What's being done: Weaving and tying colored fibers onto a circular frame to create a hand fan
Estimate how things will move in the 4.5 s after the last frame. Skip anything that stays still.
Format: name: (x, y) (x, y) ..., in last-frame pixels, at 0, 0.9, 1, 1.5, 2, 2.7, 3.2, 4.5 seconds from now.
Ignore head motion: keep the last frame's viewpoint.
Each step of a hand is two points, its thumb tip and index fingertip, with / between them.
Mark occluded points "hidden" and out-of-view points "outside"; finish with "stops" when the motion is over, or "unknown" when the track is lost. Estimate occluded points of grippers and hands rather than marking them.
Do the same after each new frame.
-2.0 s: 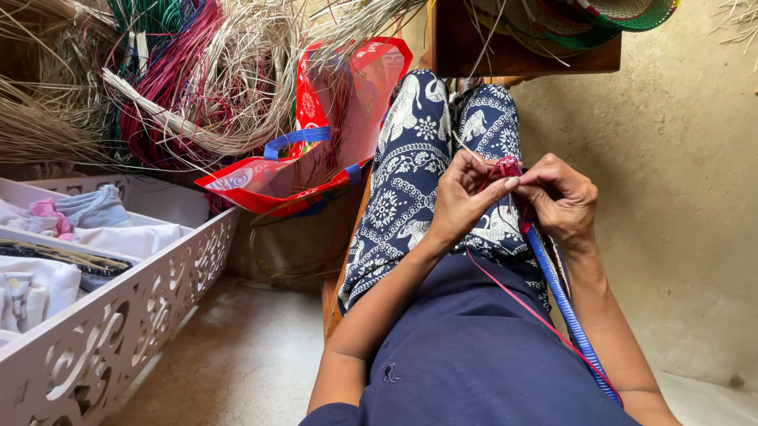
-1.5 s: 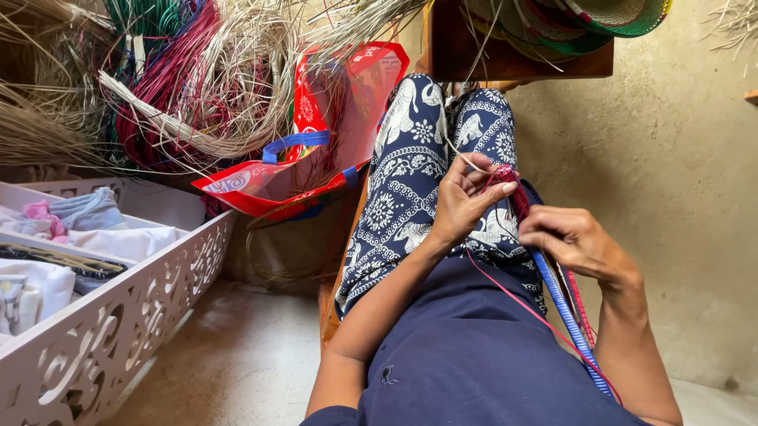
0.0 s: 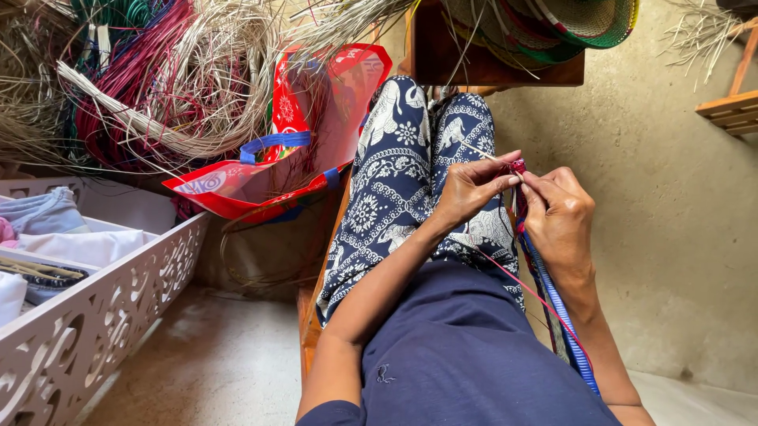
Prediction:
thin pale weaving needle: (483, 154) (481, 152) (477, 152) (505, 210) (509, 181) (512, 177) (514, 177) (494, 152)
left hand: (520, 183)/(518, 156) (499, 172)/(512, 157) (481, 153)/(489, 136) (510, 176)/(504, 185) (516, 197)/(515, 192) (499, 165)/(494, 165) stops

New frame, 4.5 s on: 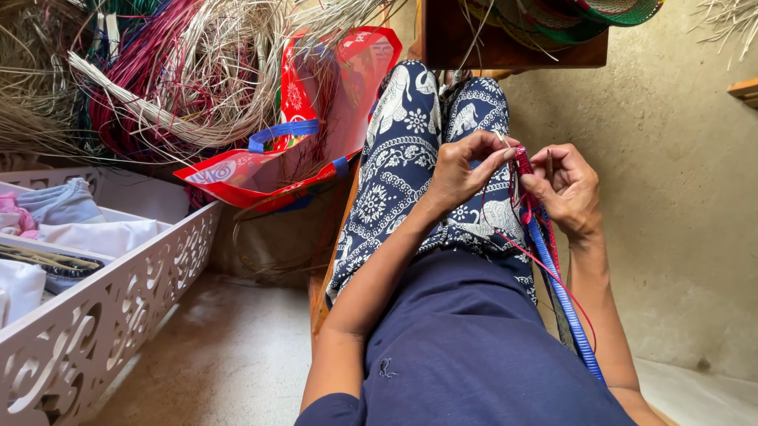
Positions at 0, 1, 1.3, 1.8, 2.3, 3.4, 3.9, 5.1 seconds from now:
thin pale weaving needle: (506, 143) (525, 195) (535, 198) (527, 177) (511, 139) (516, 184) (516, 189) (522, 170)
left hand: (511, 153)/(505, 154) (515, 171)/(499, 162) (517, 177)/(526, 155) (514, 164)/(521, 152) (517, 162)/(518, 152) (470, 134)/(471, 128) (520, 224)/(517, 217) (510, 162)/(506, 163)
right hand: (522, 180)/(534, 164) (545, 232)/(546, 235) (551, 235)/(558, 241) (541, 192)/(532, 176) (536, 187)/(528, 177) (523, 174)/(525, 172) (523, 179)/(527, 173) (529, 177)/(531, 178)

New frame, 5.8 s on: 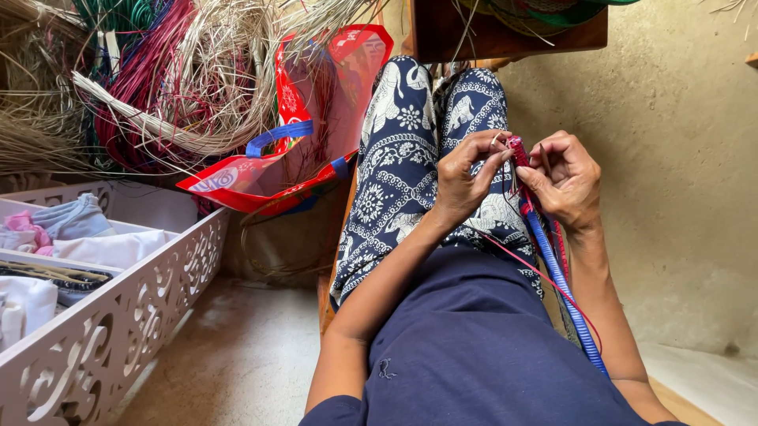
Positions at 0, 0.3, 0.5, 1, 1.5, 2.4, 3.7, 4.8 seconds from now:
thin pale weaving needle: (500, 142) (500, 149) (497, 142) (521, 179) (527, 193) (519, 159) (506, 186) (518, 171)
left hand: (508, 149)/(505, 148) (510, 158)/(510, 156) (506, 151)/(503, 149) (519, 159)/(500, 151) (525, 186)/(523, 148) (519, 159)/(519, 141) (497, 170)/(497, 186) (505, 163)/(499, 164)
right hand: (519, 165)/(535, 154) (517, 165)/(533, 156) (512, 164)/(526, 157) (524, 195)/(528, 201) (534, 222)/(540, 232) (535, 183)/(525, 173) (516, 179)/(521, 176) (527, 175)/(525, 177)

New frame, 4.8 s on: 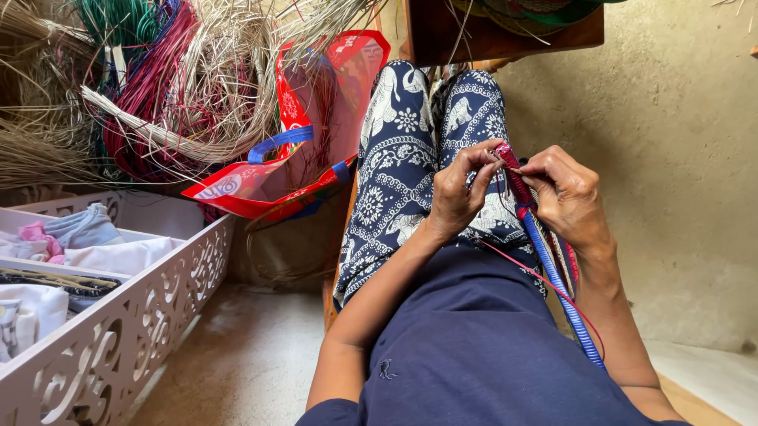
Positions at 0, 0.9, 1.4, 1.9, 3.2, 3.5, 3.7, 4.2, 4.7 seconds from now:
thin pale weaving needle: (512, 168) (535, 179) (532, 179) (532, 179) (508, 157) (510, 147) (515, 153) (520, 149) (520, 148)
left hand: (499, 161)/(492, 162) (497, 163)/(493, 166) (503, 168)/(498, 168) (502, 167)/(497, 168) (513, 166)/(513, 164) (519, 161)/(514, 155) (528, 166)/(522, 157) (531, 165)/(527, 158) (528, 161)/(523, 154)
right hand: (521, 172)/(519, 174) (518, 180)/(524, 175) (517, 181)/(526, 175) (516, 180)/(525, 174) (521, 165)/(529, 166) (525, 157)/(531, 163) (528, 158)/(537, 165) (532, 157)/(538, 167) (528, 166)/(539, 165)

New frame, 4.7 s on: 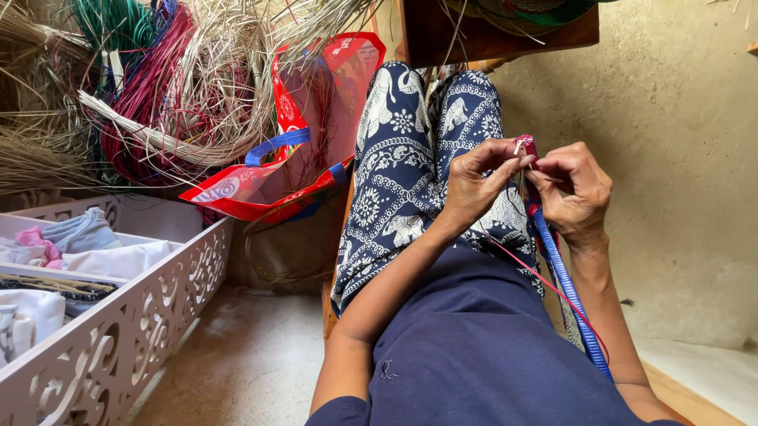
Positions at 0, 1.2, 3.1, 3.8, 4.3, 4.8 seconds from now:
round woven hand fan with blue rim and magenta handle: (545, 233) (531, 234) (500, 137) (505, 147) stops
thin pale weaving needle: (519, 149) (510, 197) hidden hidden hidden hidden
left hand: (527, 162)/(522, 154) (508, 179)/(493, 147) (493, 145)/(489, 119) (520, 169)/(519, 146) stops
right hand: (528, 166)/(538, 165) (518, 217)/(524, 224) unknown

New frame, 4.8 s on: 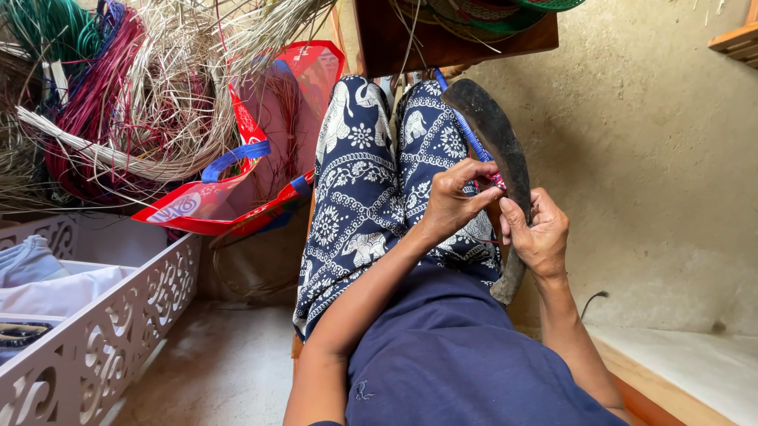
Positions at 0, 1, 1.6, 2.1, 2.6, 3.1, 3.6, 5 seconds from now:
round woven hand fan with blue rim and magenta handle: (486, 168) (486, 171) (486, 173) (490, 176) (504, 181) (478, 205) (466, 202) (463, 199)
dark curved knife: (513, 168) (518, 178) (523, 194) (536, 208) (586, 177) (438, 132) (421, 123) (415, 146)
left hand: (503, 189)/(500, 170) (507, 194)/(502, 177) (506, 195)/(499, 181) (508, 198)/(498, 184) (494, 197)/(494, 171) (425, 178)/(405, 170) (386, 169)/(386, 173) (392, 173)/(395, 157)
right hand: (503, 199)/(508, 211) (518, 207)/(520, 223) (525, 217)/(528, 233) (541, 233)/(544, 248) (571, 227)/(575, 218) (429, 181)/(432, 166) (417, 178)/(417, 157) (402, 191)/(401, 171)

